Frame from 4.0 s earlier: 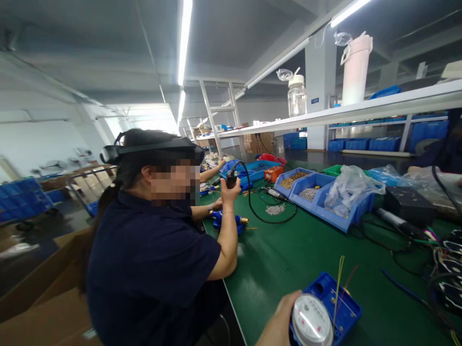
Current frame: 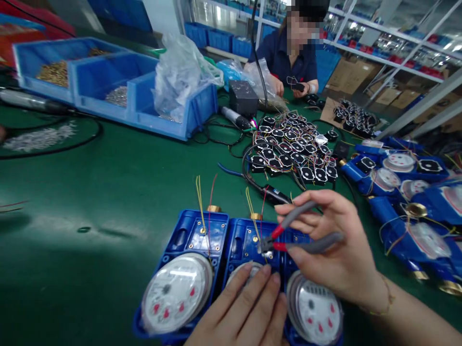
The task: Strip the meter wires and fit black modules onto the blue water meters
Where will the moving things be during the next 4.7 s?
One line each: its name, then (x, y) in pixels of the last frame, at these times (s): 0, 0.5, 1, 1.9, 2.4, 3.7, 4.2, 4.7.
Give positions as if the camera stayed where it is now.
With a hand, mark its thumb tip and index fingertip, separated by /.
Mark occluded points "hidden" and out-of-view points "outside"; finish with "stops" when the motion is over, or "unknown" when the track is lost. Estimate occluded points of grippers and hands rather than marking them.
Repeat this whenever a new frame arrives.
red and grey cutting pliers: (292, 237) (265, 229) (265, 227) (199, 231) (181, 225) (180, 223) (319, 273) (382, 296)
left hand: (287, 337)/(287, 301) (274, 332)/(283, 308) (269, 325)/(282, 307) (194, 325)/(194, 287) (181, 322)/(191, 292) (173, 336)/(184, 302) outside/(163, 343) (218, 270)/(228, 244)
right hand: (292, 247)/(314, 201) (268, 242)/(277, 200) (265, 238)/(276, 201) (208, 250)/(218, 186) (183, 243)/(184, 193) (183, 235)/(215, 166) unknown

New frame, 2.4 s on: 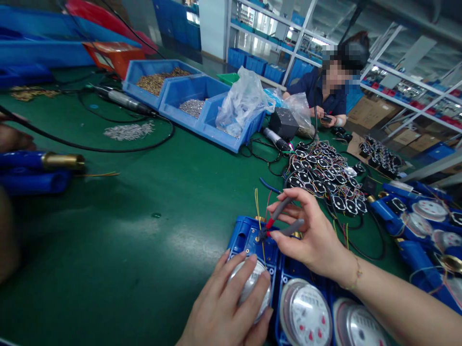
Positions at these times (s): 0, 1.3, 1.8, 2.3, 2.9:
red and grey cutting pliers: (277, 223) (302, 221) (377, 293) (424, 338) hidden
left hand: (260, 306)/(270, 281) (257, 315)/(267, 288) outside/(260, 317) (312, 265)/(311, 247) (352, 261)/(355, 258)
right hand: (275, 237)/(284, 198) (306, 230)/(331, 185) unknown

